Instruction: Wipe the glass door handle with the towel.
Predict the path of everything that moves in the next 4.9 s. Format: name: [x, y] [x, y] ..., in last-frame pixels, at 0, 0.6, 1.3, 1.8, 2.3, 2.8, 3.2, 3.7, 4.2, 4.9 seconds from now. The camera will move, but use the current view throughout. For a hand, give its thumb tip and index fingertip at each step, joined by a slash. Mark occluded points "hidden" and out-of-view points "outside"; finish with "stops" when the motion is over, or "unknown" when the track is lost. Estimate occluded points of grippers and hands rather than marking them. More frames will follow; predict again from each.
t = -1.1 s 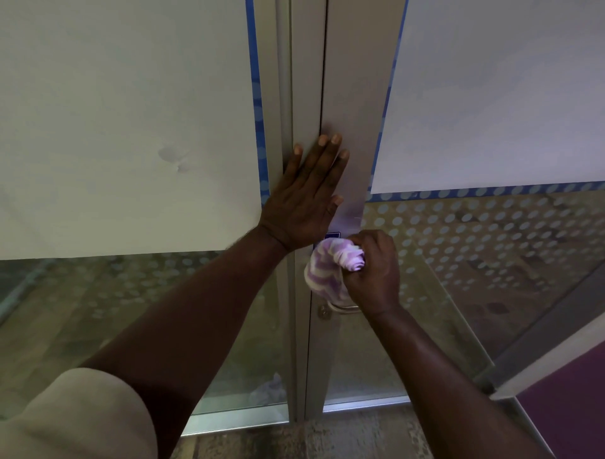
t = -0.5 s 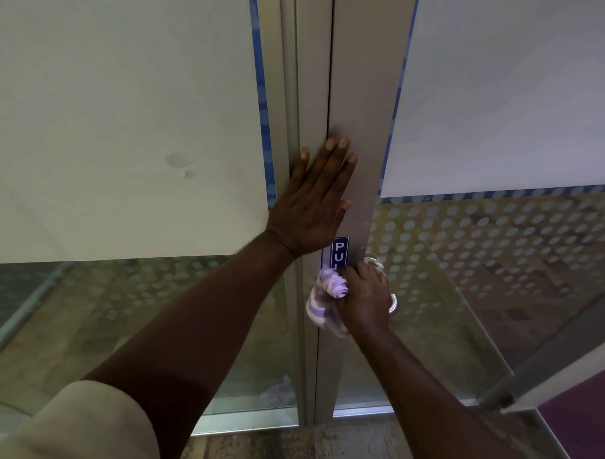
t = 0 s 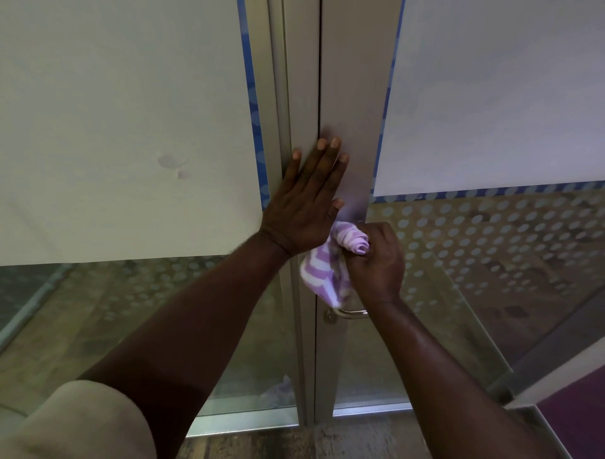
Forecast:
purple and white zigzag towel: [331, 259] [329, 297] [350, 314] [376, 309] [338, 327] [325, 319] [348, 323] [350, 300] [410, 327] outside
left hand: [334, 191]/[334, 150] [338, 192]/[336, 150] [336, 191]/[335, 149] [336, 191]/[335, 148] [334, 195]/[335, 151] [322, 262]/[317, 250] [340, 282]/[348, 280] [340, 253]/[348, 223] [394, 293]/[377, 236] [498, 347]/[560, 411]
right hand: [358, 245]/[359, 236] [339, 287]/[340, 286] [362, 336]/[361, 323] [394, 307]/[395, 305] [338, 337]/[333, 332] [362, 334]/[355, 311] [391, 347]/[397, 309] [488, 403]/[412, 301] [474, 329]/[473, 279] unknown

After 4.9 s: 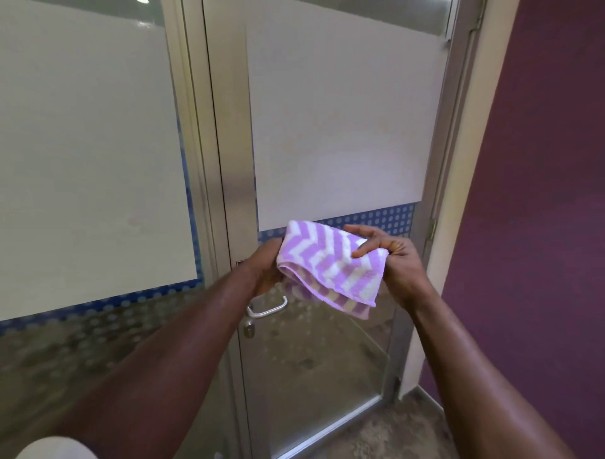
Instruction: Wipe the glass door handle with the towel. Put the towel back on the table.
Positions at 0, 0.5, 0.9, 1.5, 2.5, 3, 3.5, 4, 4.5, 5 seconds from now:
purple and white zigzag towel: [331, 267] [347, 318] [398, 440] outside hidden hidden hidden hidden hidden hidden
left hand: [300, 252]/[313, 258] [327, 286]/[336, 288] [389, 380]/[403, 380] outside unknown
right hand: [361, 261]/[354, 260] [388, 342]/[372, 316] [416, 433]/[418, 395] outside unknown

